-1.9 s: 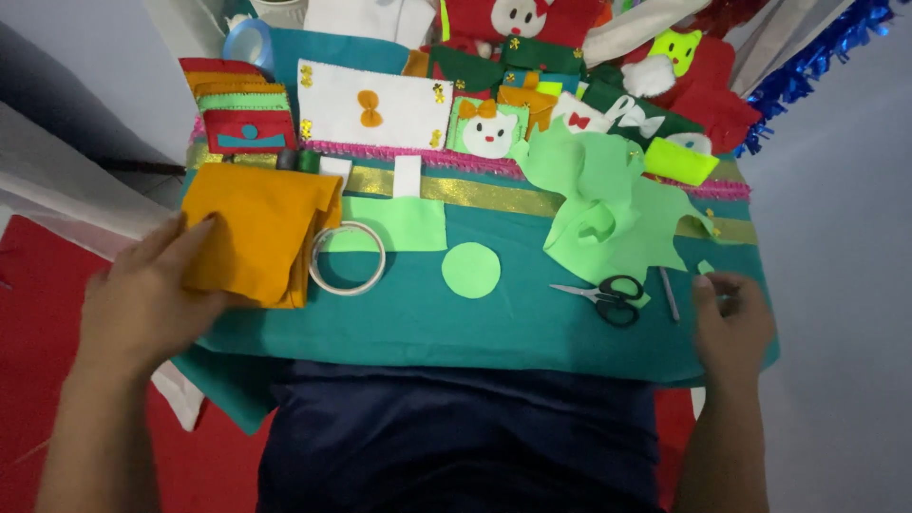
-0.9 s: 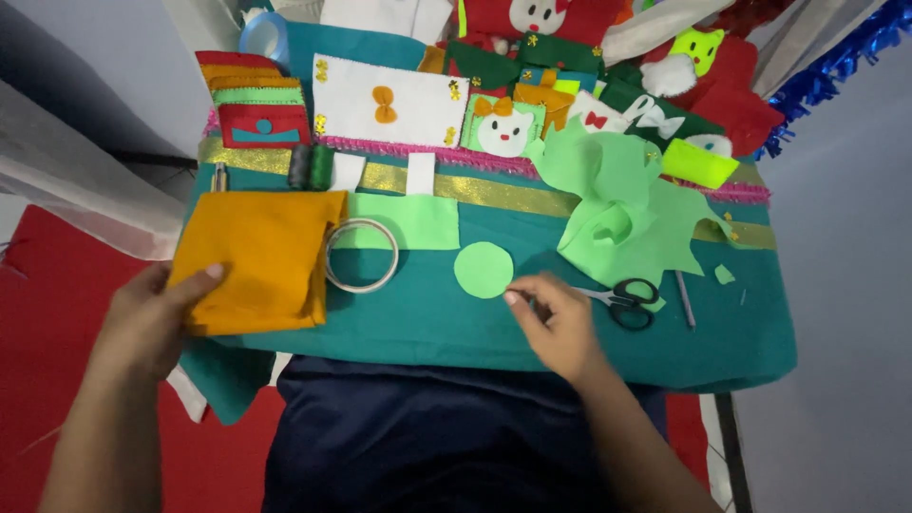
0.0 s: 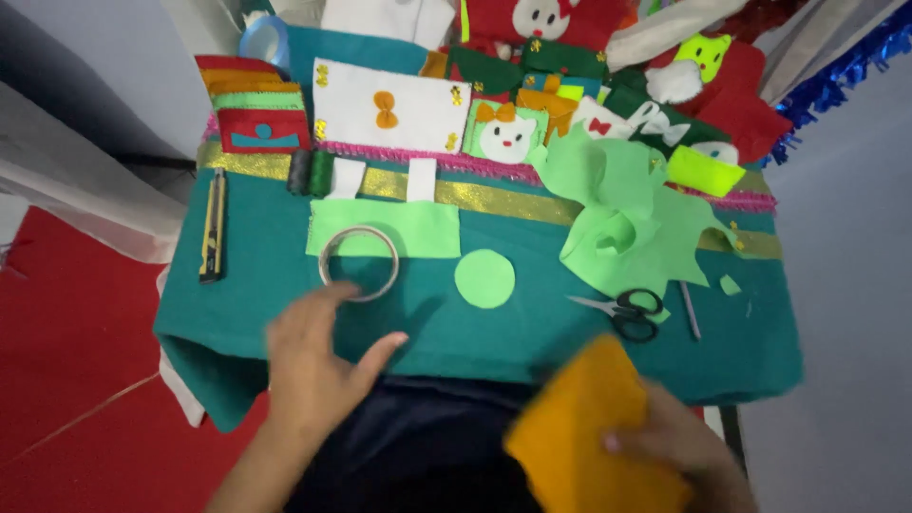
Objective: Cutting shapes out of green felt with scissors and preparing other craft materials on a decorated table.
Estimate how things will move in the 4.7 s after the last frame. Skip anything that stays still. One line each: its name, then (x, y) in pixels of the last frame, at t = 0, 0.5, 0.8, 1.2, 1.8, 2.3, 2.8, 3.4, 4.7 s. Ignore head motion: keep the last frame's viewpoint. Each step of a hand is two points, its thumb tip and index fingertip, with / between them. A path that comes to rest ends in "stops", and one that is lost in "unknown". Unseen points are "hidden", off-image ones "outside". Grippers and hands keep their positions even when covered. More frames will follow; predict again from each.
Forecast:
yellow utility knife: (214, 224) (214, 224) (198, 210) (489, 305) (828, 235) (768, 254) stops
large ragged green felt piece: (624, 214) (624, 214) (624, 214) (624, 214) (624, 214) (624, 214) (632, 211) (508, 254) (529, 356)
left hand: (403, 339)/(359, 292) (273, 247)/(196, 237) (222, 248)/(166, 229) (495, 364)/(481, 314) (444, 297)/(436, 261) (447, 292)/(438, 259) (438, 290)/(438, 260) (478, 305)/(488, 261) (510, 333)/(503, 303)
right hand: (605, 433)/(586, 402) (663, 385)/(665, 404) (660, 394)/(664, 402) (574, 358)/(549, 306) (817, 264)/(839, 243) (677, 217)/(708, 217) (617, 203)/(636, 162) (446, 371)/(428, 345) (555, 334)/(531, 302)

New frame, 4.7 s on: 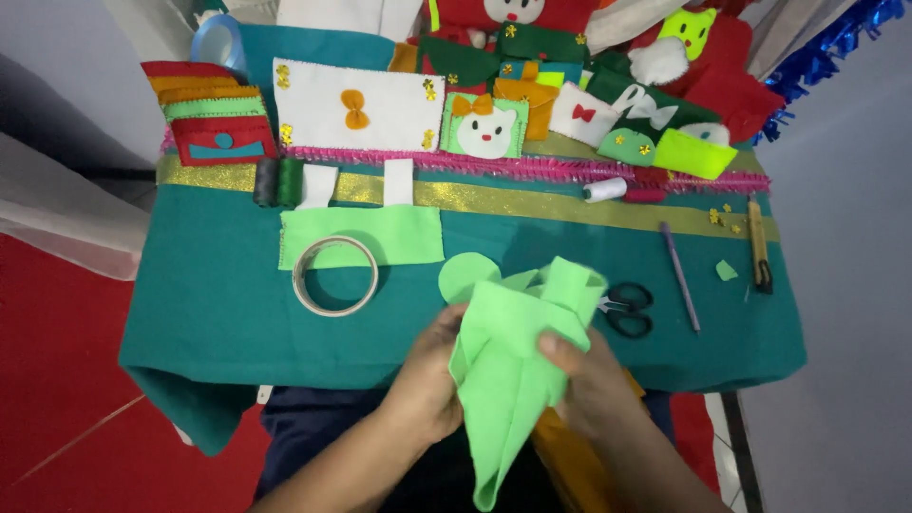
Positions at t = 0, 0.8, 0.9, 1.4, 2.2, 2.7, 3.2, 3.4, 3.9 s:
large ragged green felt piece: (517, 363) (250, 293) (182, 269) (184, 265) (201, 252) stops
white thread spool: (604, 190) (604, 190) (604, 190) (604, 190) (607, 188) (641, 180) (639, 196) (636, 195) (598, 151)
pink thread spool: (646, 195) (646, 195) (646, 195) (646, 195) (642, 195) (641, 196) (636, 214) (632, 212) (589, 163)
left hand: (496, 340)/(489, 308) (261, 294)/(225, 249) (183, 256)/(150, 211) (196, 269)/(128, 197) (278, 280)/(229, 214) stops
right hand: (543, 340)/(517, 305) (553, 338)/(567, 308) (556, 335)/(565, 312) (556, 342)/(555, 324) (616, 201)/(607, 177) (655, 208)/(643, 169) (636, 217)/(644, 182) (627, 217)/(643, 184) (601, 174)/(609, 150)

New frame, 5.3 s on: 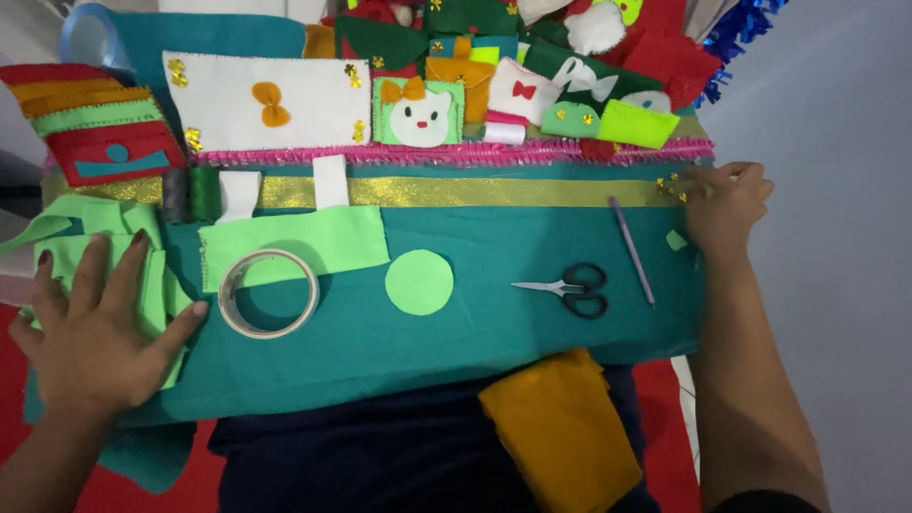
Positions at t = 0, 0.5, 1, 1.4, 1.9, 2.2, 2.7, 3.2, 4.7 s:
gold sequins: (670, 185) (667, 186) (668, 188) (662, 181) (658, 177) stops
right hand: (702, 173)/(687, 168) (681, 161)/(682, 161) (691, 155)/(719, 150) (665, 182)/(676, 178) (683, 158)/(700, 148) (653, 164)/(666, 157) (654, 173)/(681, 160) (658, 166)/(710, 149) (681, 158)/(711, 150)

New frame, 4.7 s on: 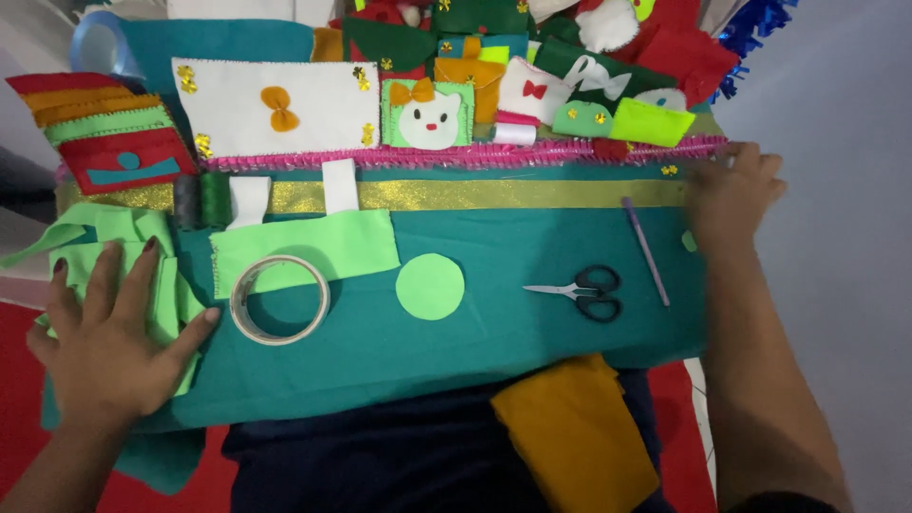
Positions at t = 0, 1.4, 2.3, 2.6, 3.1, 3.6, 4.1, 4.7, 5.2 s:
small green felt scrap: (688, 241) (688, 241) (688, 241) (687, 241) (694, 167) (696, 176) stops
green felt circle: (430, 286) (430, 286) (430, 286) (430, 286) (430, 286) (430, 286) (430, 286) (483, 250) (525, 206)
right hand: (692, 154)/(724, 145) (678, 180)/(691, 174) (570, 231)/(568, 180) (694, 236)/(717, 234) (706, 149)/(710, 158) (641, 245)/(645, 249) (467, 281)/(482, 281) (507, 235)/(516, 245) (549, 192)/(555, 201)

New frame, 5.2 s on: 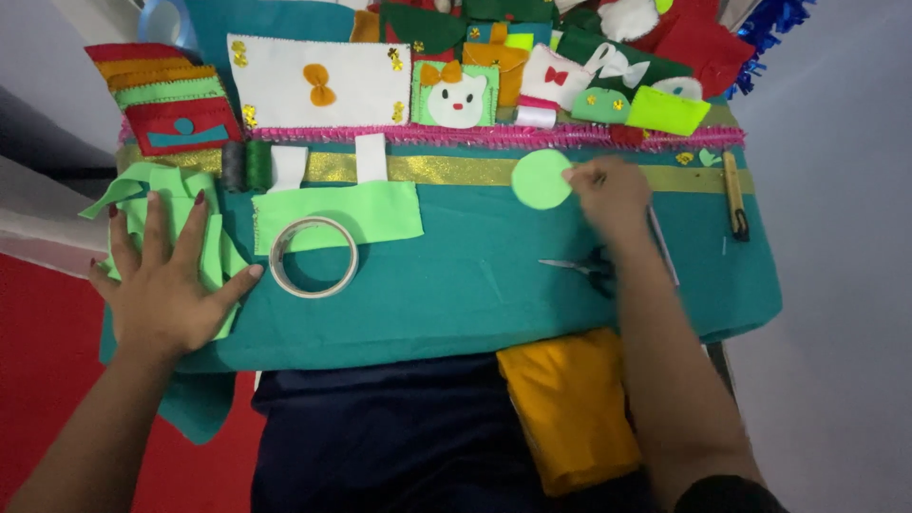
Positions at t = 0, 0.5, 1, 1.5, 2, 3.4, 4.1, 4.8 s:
orange felt sheet: (567, 408) (567, 408) (567, 408) (567, 408) (567, 408) (582, 418) (414, 271) (440, 301)
green felt circle: (543, 180) (563, 171) stops
purple pen: (663, 242) (663, 242) (677, 211) (653, 254) (646, 263) (801, 352) (719, 272) (552, 392)
black-handled scissors: (587, 268) (587, 268) (587, 268) (587, 268) (597, 268) (709, 252) stops
white tape roll: (314, 256) (314, 256) (314, 256) (314, 256) (314, 256) (694, 350) (643, 249) (640, 251)
left hand: (257, 265)/(200, 195) (251, 261)/(194, 195) (207, 259)/(147, 217) (199, 261)/(157, 228) (304, 286)/(242, 233) (578, 424)/(573, 406) (419, 350)/(416, 340) (411, 360)/(389, 274)
right hand: (566, 172)/(572, 182) (668, 183)/(672, 185) (679, 228)/(683, 230) (633, 260)/(639, 273) (625, 280)/(632, 245) (708, 330)/(703, 337) (666, 253)/(682, 249) (555, 355)/(525, 336)

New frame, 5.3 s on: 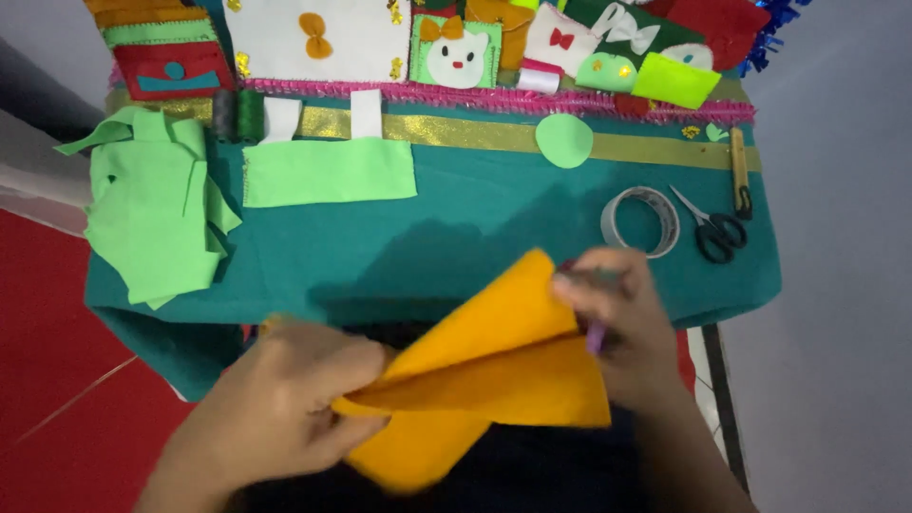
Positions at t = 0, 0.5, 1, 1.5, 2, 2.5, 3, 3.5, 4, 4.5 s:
orange felt sheet: (470, 373) (382, 363) (405, 363) (387, 336) (391, 366) (403, 309) (426, 301) (432, 297) stops
purple pen: (594, 336) (504, 343) (566, 320) (630, 316) (540, 383) (596, 302) (567, 251) (594, 246) (583, 244) (603, 237)
left hand: (393, 401)/(365, 393) (367, 334)/(394, 333) (389, 346)/(411, 290) (462, 323)/(470, 266) (446, 285)/(469, 288) (461, 204)/(457, 196) (473, 229)/(469, 150) (304, 364)/(265, 350) (362, 381)/(275, 312) (306, 371)/(314, 329)
right hand: (545, 356)/(558, 297) (487, 396)/(474, 294) (532, 308)/(538, 318) (579, 281)/(562, 272) (511, 436)/(517, 395) (557, 328)/(554, 318) (552, 266)/(563, 279) (571, 249)/(591, 274) (565, 246)/(586, 274) (581, 243)/(587, 250)

